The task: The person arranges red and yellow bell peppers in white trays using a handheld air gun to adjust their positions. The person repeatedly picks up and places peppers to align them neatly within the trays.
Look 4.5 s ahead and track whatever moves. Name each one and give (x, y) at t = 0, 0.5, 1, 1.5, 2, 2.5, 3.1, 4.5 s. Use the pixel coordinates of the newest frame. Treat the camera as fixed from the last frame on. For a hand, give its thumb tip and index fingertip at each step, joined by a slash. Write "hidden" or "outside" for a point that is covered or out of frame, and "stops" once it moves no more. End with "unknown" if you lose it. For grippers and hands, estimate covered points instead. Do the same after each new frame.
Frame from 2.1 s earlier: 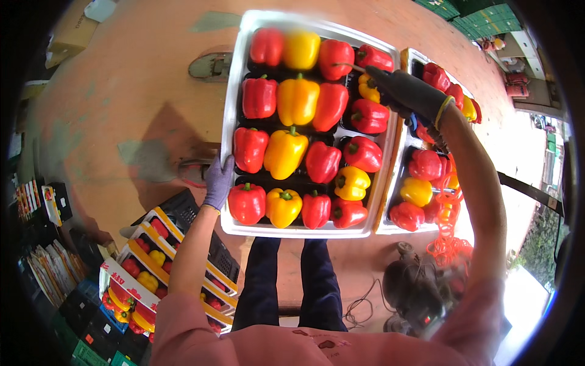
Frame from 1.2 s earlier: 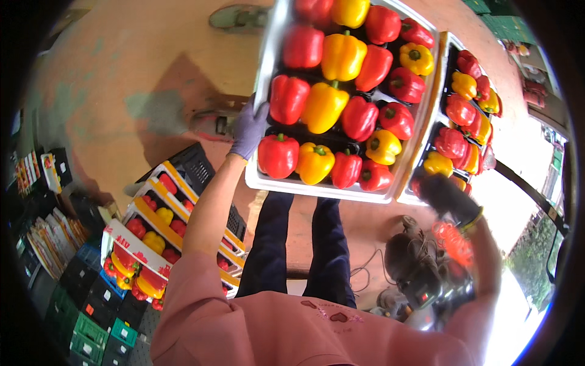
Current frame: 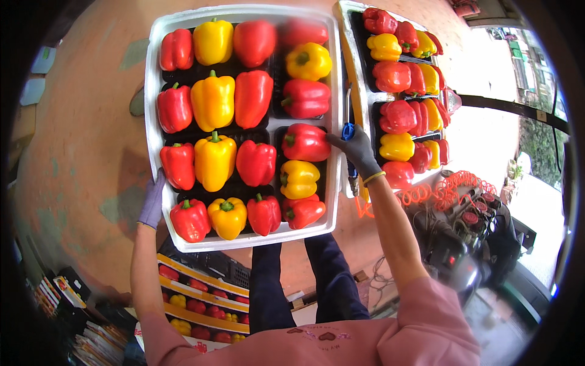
blue air gun with metal nozzle: (348, 134) (347, 129) (367, 149) (478, 143) (476, 116) (456, 165) (392, 257) (331, 166)
white foam tray of bell peppers: (245, 126) (244, 125) (259, 148) (402, 126) (432, 104) (447, 100) (421, 97) (421, 97)
left hand: (159, 170)/(164, 171) (154, 156)/(171, 154) (153, 211)/(166, 201) (293, 176)/(291, 168) (398, 123)/(388, 121) (402, 128)/(386, 124) (281, 182)/(279, 181) (345, 156)/(324, 135)
right hand: (327, 137)/(345, 135) (331, 129)/(330, 126) (351, 157)/(350, 143) (469, 144)/(463, 134) (471, 116)/(465, 113) (492, 147)/(484, 143) (387, 252)/(379, 260) (311, 147)/(335, 170)

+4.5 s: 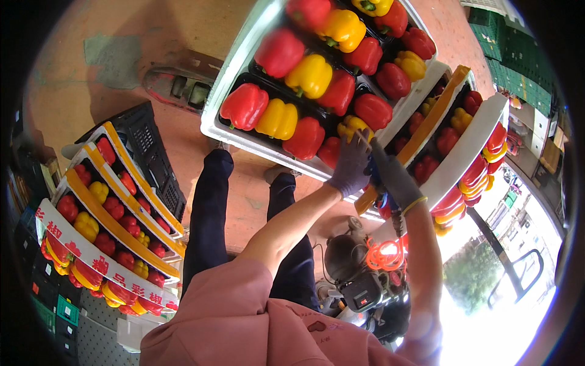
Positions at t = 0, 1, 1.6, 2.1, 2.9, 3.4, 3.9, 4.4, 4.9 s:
blue air gun with metal nozzle: (375, 169) (375, 207) (326, 185) (371, 149) (348, 172) (278, 212) (295, 182) (365, 157) (353, 74)
left hand: (373, 166)/(373, 136) (359, 150)/(374, 131) (314, 63)/(318, 49) (308, 89)/(322, 53) (305, 104)/(327, 83) (299, 85)/(308, 63) (246, 70)/(248, 54) (283, 120)/(277, 112) (288, 120)/(278, 115)
right hand: (376, 140)/(371, 173) (396, 185)/(375, 198) (343, 157)/(312, 183) (395, 124)/(364, 136) (369, 145)/(338, 169) (293, 186)/(270, 210) (317, 152)/(283, 177) (391, 130)/(357, 149) (366, 29)/(338, 69)

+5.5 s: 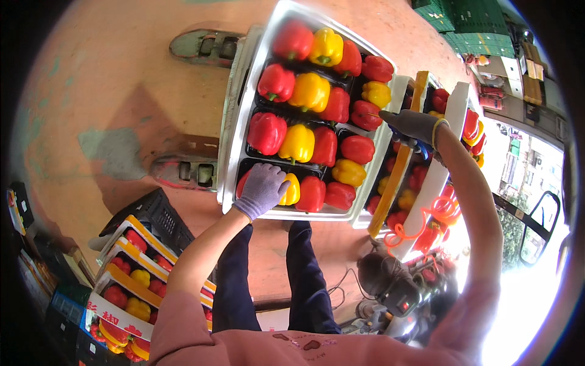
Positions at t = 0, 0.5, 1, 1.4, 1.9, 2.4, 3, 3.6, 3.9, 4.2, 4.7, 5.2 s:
blue air gun with metal nozzle: (409, 137) (423, 99) (425, 123) (417, 138) (360, 104) (399, 87) (381, 77) (398, 196) (384, 186) (381, 181) (373, 184) (382, 194)
white foam tray of bell peppers: (315, 119) (315, 119) (315, 119) (315, 119) (315, 119) (315, 119) (315, 119) (317, 150) (313, 154) (302, 155) (297, 161) (309, 170)
left hand: (289, 183)/(280, 181) (288, 182)/(280, 182) (385, 138)/(389, 124) (375, 132)/(379, 111) (328, 132)/(323, 119) (307, 79)/(306, 56) (335, 93)/(346, 71) (259, 133)/(237, 123) (251, 139)/(246, 133) (228, 140)/(226, 134) (221, 145)/(218, 145) (216, 161)/(219, 158)
right hand: (383, 113)/(403, 138) (420, 70)/(415, 89) (427, 99)/(419, 120) (417, 117)/(412, 139) (354, 73)/(351, 108) (397, 59)/(389, 83) (374, 53)/(372, 80) (387, 187)/(389, 193) (374, 181)/(380, 186) (370, 176)/(373, 185) (367, 176)/(361, 175) (374, 189)/(368, 186)

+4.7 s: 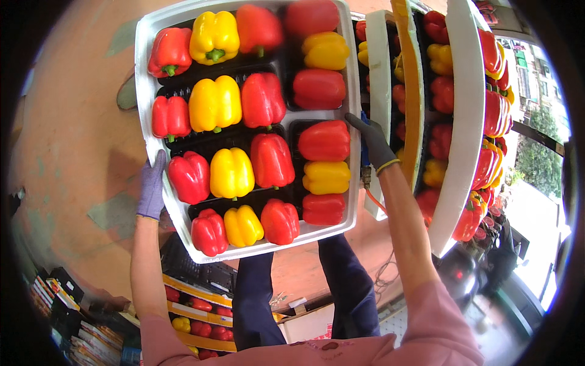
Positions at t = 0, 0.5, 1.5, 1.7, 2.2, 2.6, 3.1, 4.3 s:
blue air gun with metal nozzle: (364, 124) (379, 132) hidden hidden hidden hidden (357, 235) (289, 91)
white foam tray of bell peppers: (251, 131) (265, 135) (475, 123) (451, 40) outside outside outside outside
left hand: (160, 150)/(166, 151) (165, 168)/(170, 164) (442, 115)/(430, 90) outside outside (435, 6)/outside (243, 176)/(237, 174) (276, 94)/(259, 80)
right hand: (349, 115)/(346, 119) (363, 128)/(357, 128) (516, 145)/(507, 140) (497, 79)/(487, 75) (496, 82)/(490, 81) (522, 176)/(512, 177) (346, 215)/(332, 238) (280, 92)/(287, 128)

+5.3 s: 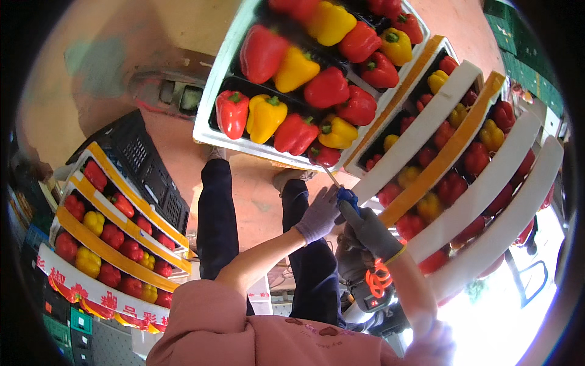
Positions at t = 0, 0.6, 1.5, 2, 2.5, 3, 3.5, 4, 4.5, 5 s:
blue air gun with metal nozzle: (347, 200) (355, 239) (339, 215) (283, 204) (279, 229) (331, 198) (348, 147) (377, 162) (369, 134) (384, 60)
left hand: (341, 212)/(345, 195) (350, 138)/(371, 116) (283, 167)/(292, 142) (267, 179)/(269, 165) (212, 117)/(211, 104) (279, 112)/(307, 84) (274, 115)/(294, 86) (321, 126)/(337, 103) (317, 127)/(330, 105) (327, 68)/(339, 44)
right hand: (346, 199)/(342, 222) (366, 227)/(343, 240) (351, 210)/(323, 225) (292, 200)/(272, 224) (290, 220)/(266, 242) (342, 189)/(317, 203) (362, 138)/(321, 154) (387, 148)/(351, 167) (379, 123)/(342, 144) (391, 47)/(356, 77)

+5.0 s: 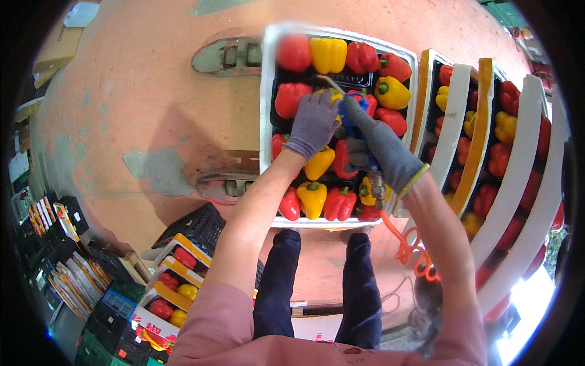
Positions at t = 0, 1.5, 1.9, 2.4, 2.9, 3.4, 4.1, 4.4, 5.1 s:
blue air gun with metal nozzle: (355, 110) (414, 53) (435, 76) (424, 118) (433, 99) (444, 102) (431, 127) (432, 153) (398, 251)
left hand: (336, 124)/(336, 100) (346, 70)/(349, 43) (358, 66)/(369, 47) (353, 53)/(364, 48) (373, 85)/(374, 71) (369, 121)/(376, 101) (395, 136)/(397, 108) (390, 133)/(393, 106) (384, 130)/(393, 106)
right hand: (351, 98)/(343, 133) (407, 42)/(408, 65) (424, 64)/(431, 95) (415, 114)/(430, 146) (424, 94)/(434, 126) (439, 84)/(438, 104) (440, 113)/(424, 121) (442, 141)/(421, 147) (408, 243)/(390, 250)

